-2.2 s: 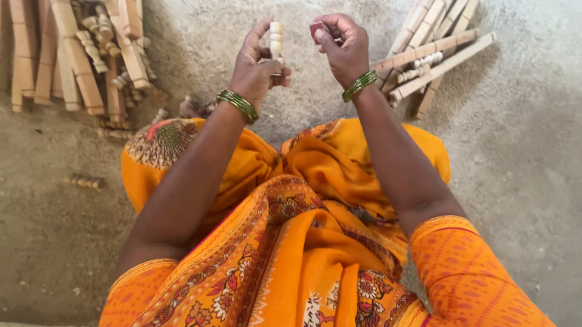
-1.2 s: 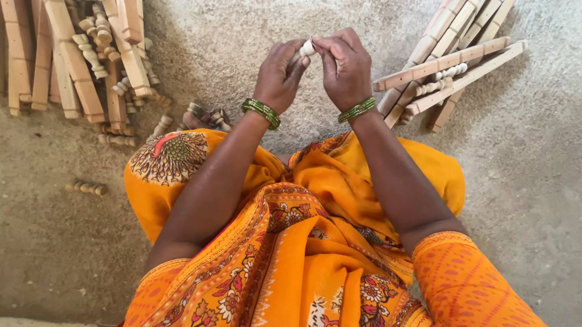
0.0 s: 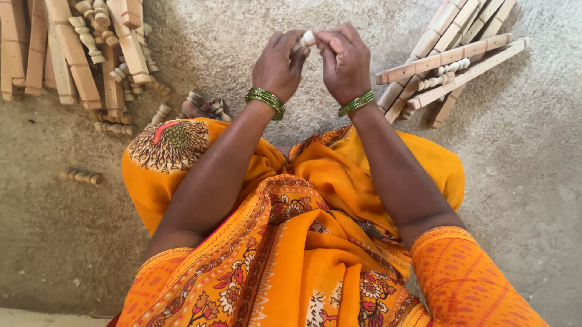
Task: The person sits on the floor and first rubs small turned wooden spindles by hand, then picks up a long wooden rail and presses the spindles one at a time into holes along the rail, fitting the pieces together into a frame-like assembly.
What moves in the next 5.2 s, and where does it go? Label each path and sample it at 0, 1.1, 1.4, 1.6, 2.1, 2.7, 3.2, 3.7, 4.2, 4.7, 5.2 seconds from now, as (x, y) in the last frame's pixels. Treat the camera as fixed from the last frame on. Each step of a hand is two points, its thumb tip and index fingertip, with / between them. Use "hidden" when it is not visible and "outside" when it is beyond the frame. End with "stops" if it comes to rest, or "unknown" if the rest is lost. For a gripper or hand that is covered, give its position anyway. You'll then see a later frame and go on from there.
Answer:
small piece of red sandpaper: (316, 37) (315, 37) (314, 39) (316, 38) (316, 39) (315, 40) (315, 39) (315, 39) (312, 40) (343, 29) (322, 50)
right hand: (319, 39)/(314, 32) (319, 43)/(314, 35) (320, 44)/(315, 36) (321, 43)/(316, 35) (321, 41)/(315, 33) (321, 43)/(316, 34) (321, 42)/(317, 34) (320, 43)/(317, 36) (320, 43)/(314, 35) (346, 27)/(343, 23) (323, 45)/(322, 42)

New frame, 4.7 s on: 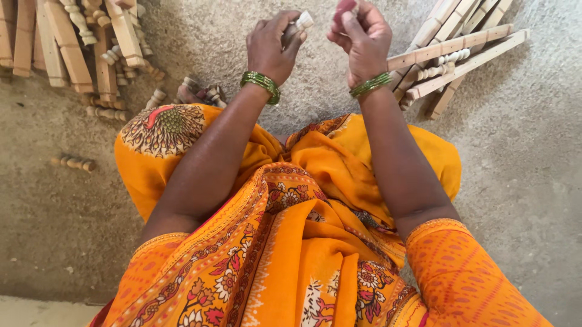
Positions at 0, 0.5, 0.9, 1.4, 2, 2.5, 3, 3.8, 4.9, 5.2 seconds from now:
small turned wooden spindle: (298, 25) (300, 28) (298, 31) (304, 32) (304, 31) (304, 31) (303, 31) (291, 26) (292, 35) (292, 37)
small piece of red sandpaper: (344, 14) (321, 35) (324, 17) (317, 21) (316, 22) (313, 22) (311, 22) (317, 22) (283, 52) (283, 54)
left hand: (302, 36)/(298, 16) (303, 33)/(290, 21) (303, 44)/(298, 32) (306, 42)/(304, 22) (305, 42)/(304, 25) (304, 42)/(303, 25) (304, 41)/(301, 24) (290, 17)/outside (247, 8)/(301, 19) (249, 8)/(300, 21)
right hand: (346, 12)/(344, 7) (323, 30)/(321, 27) (330, 22)/(324, 14) (325, 28)/(318, 17) (324, 29)/(315, 20) (324, 35)/(314, 19) (325, 36)/(315, 23) (324, 25)/(320, 20) (295, 48)/(287, 46) (290, 50)/(285, 47)

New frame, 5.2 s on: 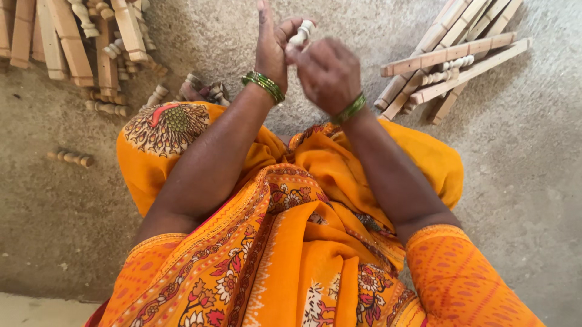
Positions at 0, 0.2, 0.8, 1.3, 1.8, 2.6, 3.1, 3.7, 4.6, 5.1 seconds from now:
small piece of red sandpaper: (292, 55) (298, 50) (296, 49) (299, 38) (343, 15) (304, 42) (295, 51) (309, 40) (354, 18) (333, 22)
left hand: (258, 6)/(309, 22) (262, 7)/(310, 26) (265, 9)/(311, 28) (266, 8)/(309, 24) (296, 16)/(309, 20) outside/(303, 15) (258, 1)/(307, 23) outside/(313, 24) (301, 13)/(309, 27) outside/(312, 27)
right hand: (299, 51)/(294, 47) (301, 49)/(297, 50) (301, 50)/(298, 47) (305, 47)/(299, 42) (341, 23)/(344, 6) (301, 40)/(304, 40) (300, 43)/(303, 48) (313, 39)/(304, 40) (344, 25)/(351, 7) (337, 19)/(338, 26)

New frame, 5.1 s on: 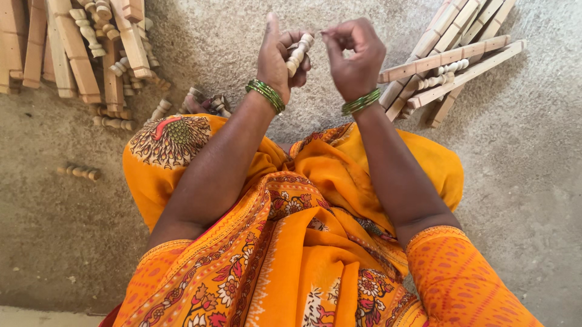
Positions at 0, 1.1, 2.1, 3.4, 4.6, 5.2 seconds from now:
small turned wooden spindle: (299, 55) (298, 48) (305, 107) (311, 72) (324, 57) outside
small piece of red sandpaper: (326, 34) (289, 58) (315, 40) (346, 47) hidden hidden
left hand: (269, 15)/(306, 39) (254, 17)/(300, 35) (258, 17)/(299, 44) (304, 85)/(307, 72) (321, 85)/(308, 46) (321, 3)/outside
right hand: (330, 30)/(332, 37) (295, 64)/(292, 62) (320, 41)/(318, 36) (352, 42)/(351, 35) (334, 93)/(328, 86) outside

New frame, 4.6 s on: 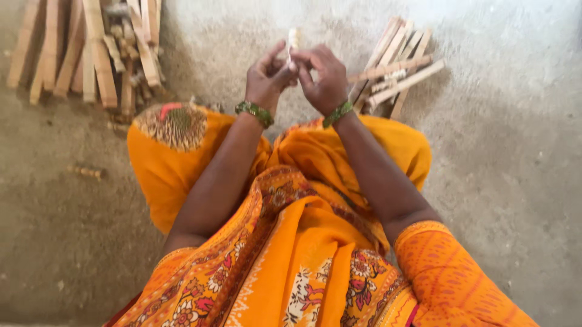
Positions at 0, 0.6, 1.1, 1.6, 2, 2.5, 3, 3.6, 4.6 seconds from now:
small turned wooden spindle: (294, 48) (292, 3) (289, 6) (294, 8) (293, 9) (290, 11) (291, 18) (290, 26) (290, 27)
small piece of red sandpaper: hidden hidden (288, 12) (301, 10) (296, 12) (306, 9) (315, 5) (290, 13) (300, 12)
left hand: (293, 66)/(282, 43) (289, 18)/outside (286, 21)/(284, 7) (291, 25)/(290, 8) (288, 24)/(288, 10) (286, 24)/(286, 10) (288, 30)/(288, 11) (283, 33)/(291, 14) (282, 30)/(295, 18)
right hand: (301, 61)/(296, 53) (299, 10)/(294, 1) (293, 17)/(291, 11) (304, 11)/(300, 8) (300, 15)/(297, 12) (294, 22)/(292, 16) (320, 8)/(319, 0) (296, 22)/(293, 15) (305, 22)/(299, 13)

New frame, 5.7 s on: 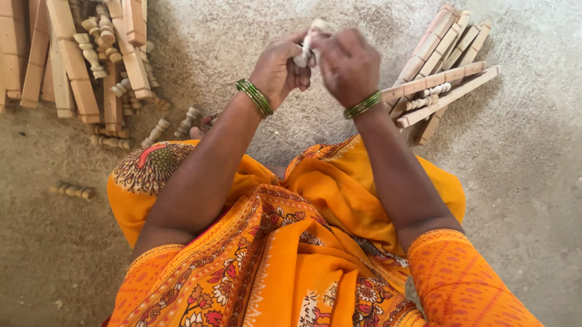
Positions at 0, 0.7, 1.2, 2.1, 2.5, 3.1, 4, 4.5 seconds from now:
small turned wooden spindle: (308, 45) (317, 53) (305, 106) (293, 134) (294, 133) (292, 117) stops
small piece of red sandpaper: (316, 38) (352, 39) hidden hidden hidden hidden (335, 101) (331, 100)
left hand: (299, 49)/(317, 29) (301, 60)/(319, 36) (297, 111)/(306, 101) (270, 112)/(303, 116) (272, 111)/(304, 118) (269, 100)/(298, 103) (292, 110)/(297, 100) (292, 107)/(298, 103)
right hand: (321, 43)/(315, 42) (355, 44)/(355, 30) (328, 113)/(322, 108) (305, 143)/(301, 140) (302, 137)/(300, 132) (305, 126)/(302, 118) (338, 105)/(337, 96) (335, 105)/(335, 95)

